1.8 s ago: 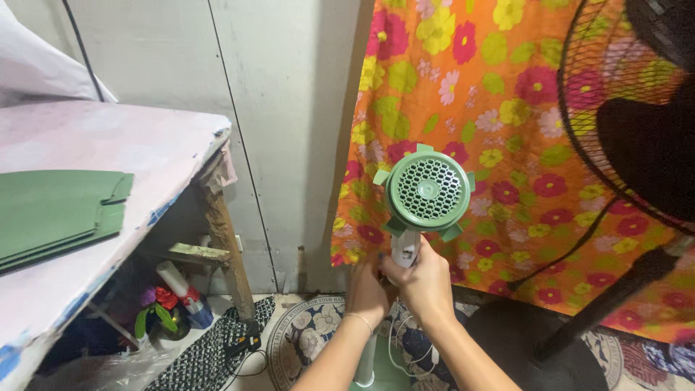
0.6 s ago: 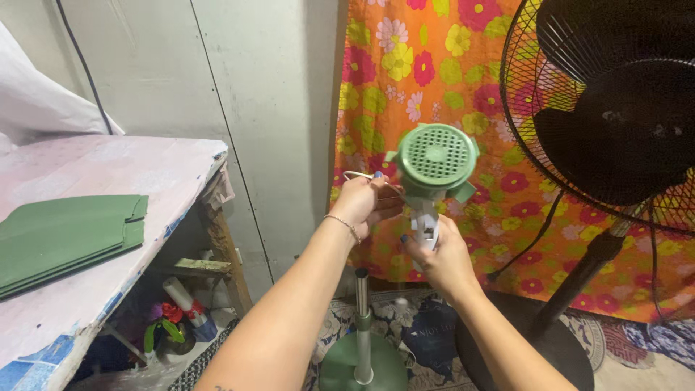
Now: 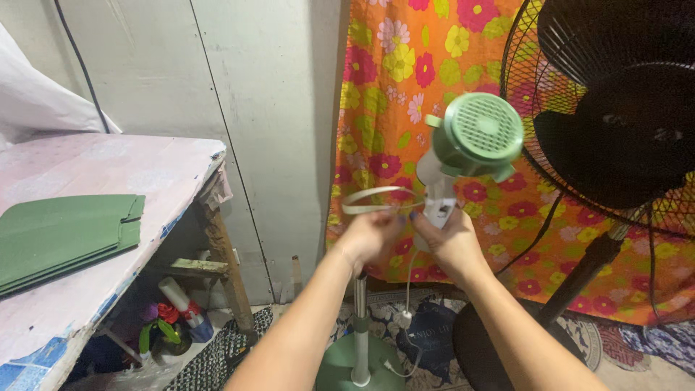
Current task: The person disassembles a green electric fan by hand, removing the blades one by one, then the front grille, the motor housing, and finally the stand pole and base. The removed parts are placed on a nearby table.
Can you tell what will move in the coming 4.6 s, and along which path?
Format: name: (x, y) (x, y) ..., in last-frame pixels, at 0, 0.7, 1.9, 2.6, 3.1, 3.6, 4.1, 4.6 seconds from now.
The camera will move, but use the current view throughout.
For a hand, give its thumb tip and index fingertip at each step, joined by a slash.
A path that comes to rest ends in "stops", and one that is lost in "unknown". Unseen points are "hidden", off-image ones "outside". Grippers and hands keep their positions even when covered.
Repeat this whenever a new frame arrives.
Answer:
green and white fan motor housing with cord: (465, 150) (424, 49) (302, 100) outside (33, 162) (51, 185) (40, 186) outside
left hand: (400, 224)/(400, 214) (405, 351)/(395, 324) (233, 167)/(246, 171) (14, 220)/(13, 201) outside (7, 268)/(5, 248) (8, 256)/outside (96, 220)/(85, 203)
right hand: (416, 217)/(421, 211) (396, 155)/(402, 146) (262, 188)/(272, 175) (69, 191)/(94, 162) (95, 204)/(112, 178) (105, 206)/(114, 173) (98, 214)/(104, 172) (155, 205)/(172, 159)

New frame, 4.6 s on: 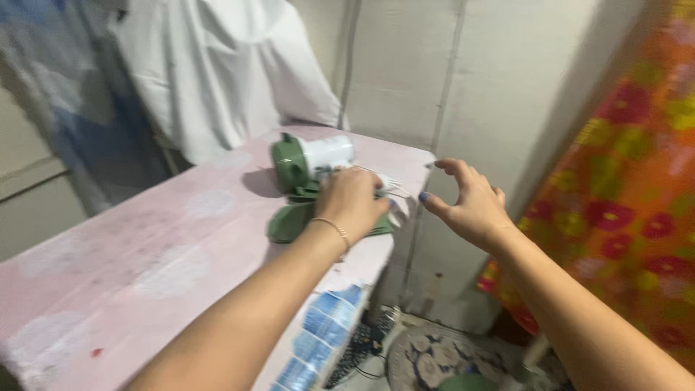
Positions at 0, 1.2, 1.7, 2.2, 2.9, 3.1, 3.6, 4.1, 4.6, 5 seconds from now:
green and white fan motor housing with cord: (315, 161) (365, 168) stops
white fan stand pole with green collar and metal tip: (534, 353) (525, 375) (537, 372) (536, 359) (546, 350) (542, 340) (533, 337) (537, 341) (541, 370) (525, 373)
left hand: (388, 203)/(379, 186) outside/(517, 357) (520, 359)/(528, 366) (526, 389)/(526, 362) (522, 384)/(524, 379) (537, 371)/(532, 363) (566, 354)/(555, 340) (553, 361)/(539, 341) (537, 386)/(519, 348) outside/(513, 337)
right hand: (426, 201)/(442, 165) (561, 384)/(555, 349) (532, 377)/(536, 353) (543, 353)/(551, 329) (555, 333)/(570, 326) (535, 355)/(550, 324) outside/(513, 380) (518, 384)/(531, 372) (541, 385)/(558, 349) (543, 389)/(535, 347)

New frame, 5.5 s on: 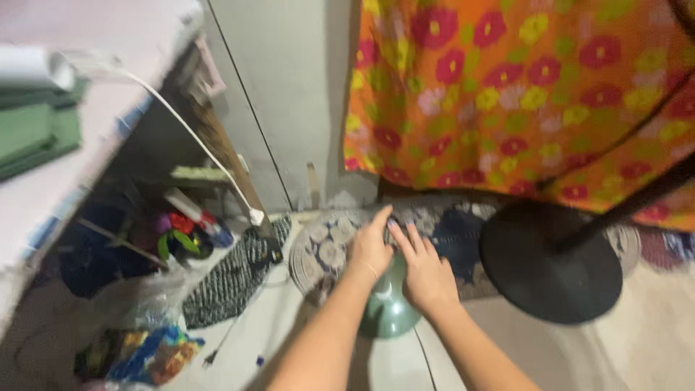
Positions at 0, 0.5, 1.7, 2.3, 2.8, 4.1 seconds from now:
white fan stand pole with green collar and metal tip: (390, 239) (392, 268) (390, 253) (379, 250) (387, 254) (363, 96)
round green fan base: (389, 304) (389, 304) (389, 304) (389, 304) (379, 289) (390, 269)
left hand: (389, 245)/(388, 205) (392, 266)/(391, 223) (383, 266)/(374, 224) (379, 249)/(383, 237) (349, 304)/(336, 268) (393, 190)/(380, 178)
right hand: (413, 273)/(394, 224) (417, 279)/(394, 241) (389, 250)/(396, 235) (388, 244)/(389, 238) (378, 257)/(397, 225) (454, 230)/(489, 233)

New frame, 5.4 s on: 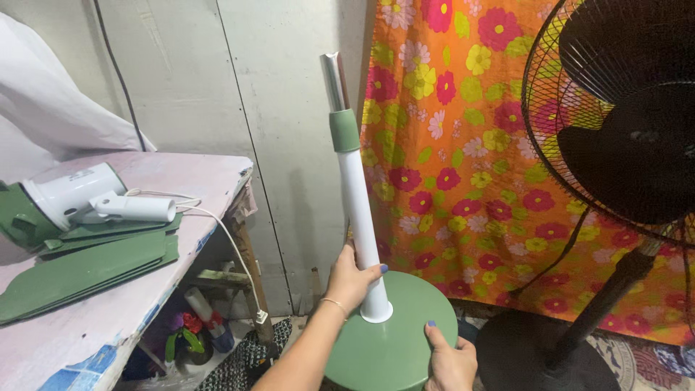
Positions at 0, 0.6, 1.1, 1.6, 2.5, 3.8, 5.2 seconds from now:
white fan stand pole with green collar and metal tip: (353, 187) (376, 191) (379, 190) (381, 182) (389, 202) (377, 210) (371, 201)
round green fan base: (384, 329) (385, 338) (380, 340) (380, 340) (408, 361) (405, 368) (396, 362)
left hand: (383, 267)/(363, 244) (387, 280)/(370, 251) (385, 282)/(375, 258) (392, 280)/(373, 240) (404, 304)/(384, 277) (400, 296)/(384, 262) (397, 295)/(368, 258)
right hand: (432, 324)/(444, 333) (437, 333)/(437, 338) (434, 335)/(428, 338) (434, 336)/(433, 342) (457, 353)/(470, 363) (452, 354)/(466, 363) (445, 350)/(460, 359)

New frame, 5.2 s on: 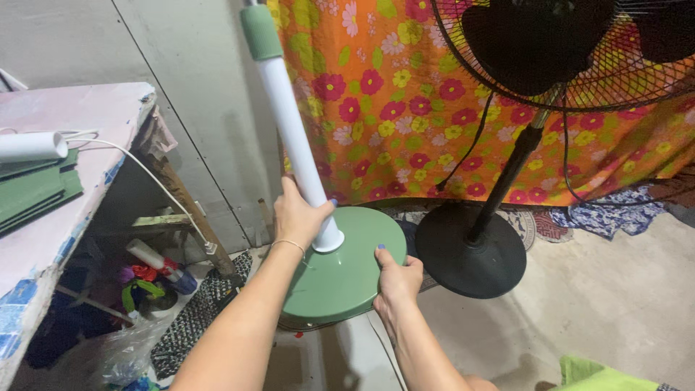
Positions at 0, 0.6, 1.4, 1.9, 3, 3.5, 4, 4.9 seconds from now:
white fan stand pole with green collar and metal tip: (287, 114) (290, 107) (283, 86) (294, 85) (302, 86) (297, 82) (291, 75) (293, 76)
round green fan base: (331, 263) (326, 258) (322, 245) (324, 248) (326, 254) (324, 251) stops
left hand: (329, 206)/(295, 176) (327, 203)/(297, 184) (325, 188)/(292, 163) (331, 190)/(295, 173) (329, 203)/(305, 178) (327, 208)/(313, 176) (329, 199)/(307, 161) (328, 194)/(296, 176)
right hand: (379, 246)/(395, 252) (375, 244)/(389, 250) (373, 233)/(386, 239) (375, 234)/(388, 241) (377, 240)/(386, 249) (378, 237)/(388, 244) stops

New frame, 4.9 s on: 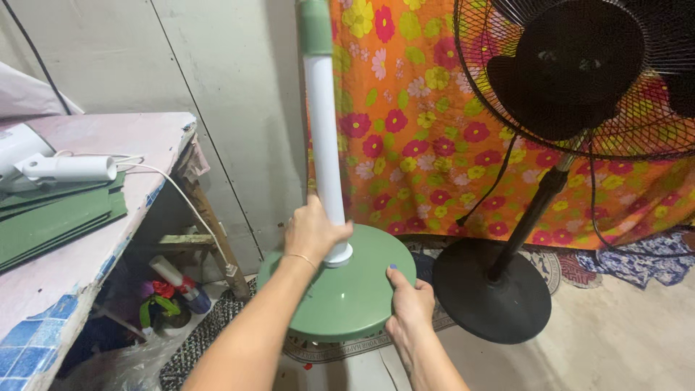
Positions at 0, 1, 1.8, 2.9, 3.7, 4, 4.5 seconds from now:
white fan stand pole with green collar and metal tip: (323, 114) (328, 124) (323, 123) (303, 119) (256, 143) (191, 154) outside
round green fan base: (338, 280) (343, 288) (342, 280) (332, 279) (333, 277) (315, 269) (280, 251)
left hand: (349, 225)/(319, 205) (344, 246)/(336, 208) (351, 231)/(320, 205) (338, 221)/(305, 205) (316, 214)/(282, 209) (285, 207)/(249, 213) (116, 209)/(116, 224)
right hand: (392, 266)/(403, 274) (395, 268)/(400, 276) (395, 266)/(399, 273) (384, 265)/(394, 272) (379, 263)/(387, 268) (358, 254)/(358, 255) (321, 237)/(322, 238)

